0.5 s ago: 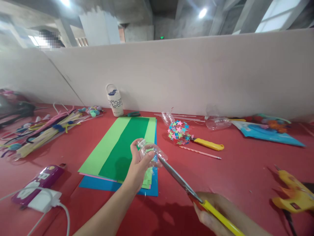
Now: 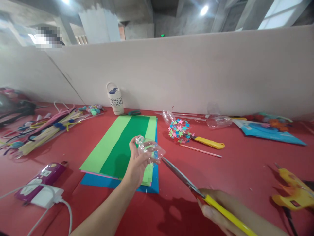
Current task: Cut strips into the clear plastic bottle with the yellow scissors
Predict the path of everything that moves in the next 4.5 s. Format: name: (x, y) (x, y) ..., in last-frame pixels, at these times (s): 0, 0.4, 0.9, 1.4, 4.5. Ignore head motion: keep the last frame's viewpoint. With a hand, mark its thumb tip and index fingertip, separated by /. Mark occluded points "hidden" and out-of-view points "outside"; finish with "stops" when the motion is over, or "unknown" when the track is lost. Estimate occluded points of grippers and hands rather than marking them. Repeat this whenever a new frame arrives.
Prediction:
yellow-handled scissors: (203, 196) (199, 198) (197, 203) (197, 208) hidden
right hand: (200, 203)/(213, 213) (193, 203)/(205, 214) (187, 214)/(187, 218) (182, 220)/outside unknown

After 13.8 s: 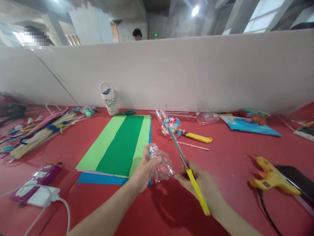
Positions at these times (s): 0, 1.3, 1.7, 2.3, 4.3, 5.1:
clear plastic bottle top: (161, 165) (166, 165) (163, 164) (161, 157) (144, 148) (142, 145)
yellow-handled scissors: (187, 170) hidden hidden (195, 161) (195, 197) (189, 194)
left hand: (162, 156)/(155, 146) (171, 172)/(165, 143) (167, 173)/(160, 142) (168, 166)/(155, 142) (146, 141)/(138, 137) (145, 141)/(136, 136)

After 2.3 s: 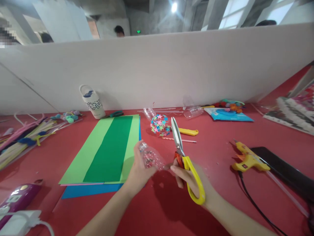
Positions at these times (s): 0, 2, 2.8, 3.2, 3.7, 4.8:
clear plastic bottle top: (152, 157) (134, 151) (132, 148) (136, 149) stops
yellow-handled scissors: (184, 156) (186, 192) (180, 189) (178, 190) (175, 187) (174, 187)
left hand: (159, 165)/(145, 143) (135, 143)/(127, 139) (134, 143)/(124, 139) (136, 146)/(127, 140) stops
right hand: (172, 166)/(176, 171) (184, 204)/(188, 204) (172, 202)/(186, 207) (171, 202)/(185, 204) (167, 194)/(184, 198) (164, 192)/(183, 197)

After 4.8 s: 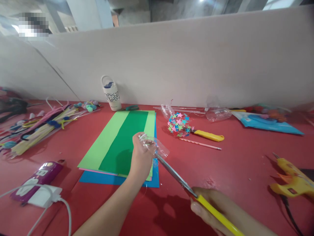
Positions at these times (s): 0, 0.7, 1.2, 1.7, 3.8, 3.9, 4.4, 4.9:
right hand: (187, 200)/(207, 210) (189, 201)/(193, 208) (191, 204)/(188, 203) (184, 201)/(201, 211) (180, 199)/(203, 211) (180, 200)/(203, 210) (179, 197)/(199, 212) (180, 198)/(200, 212)

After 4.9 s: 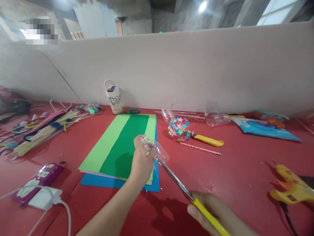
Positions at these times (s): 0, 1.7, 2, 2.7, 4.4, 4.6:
right hand: (180, 203)/(200, 217) (177, 205)/(181, 211) (178, 204)/(180, 207) (180, 198)/(199, 213) unknown

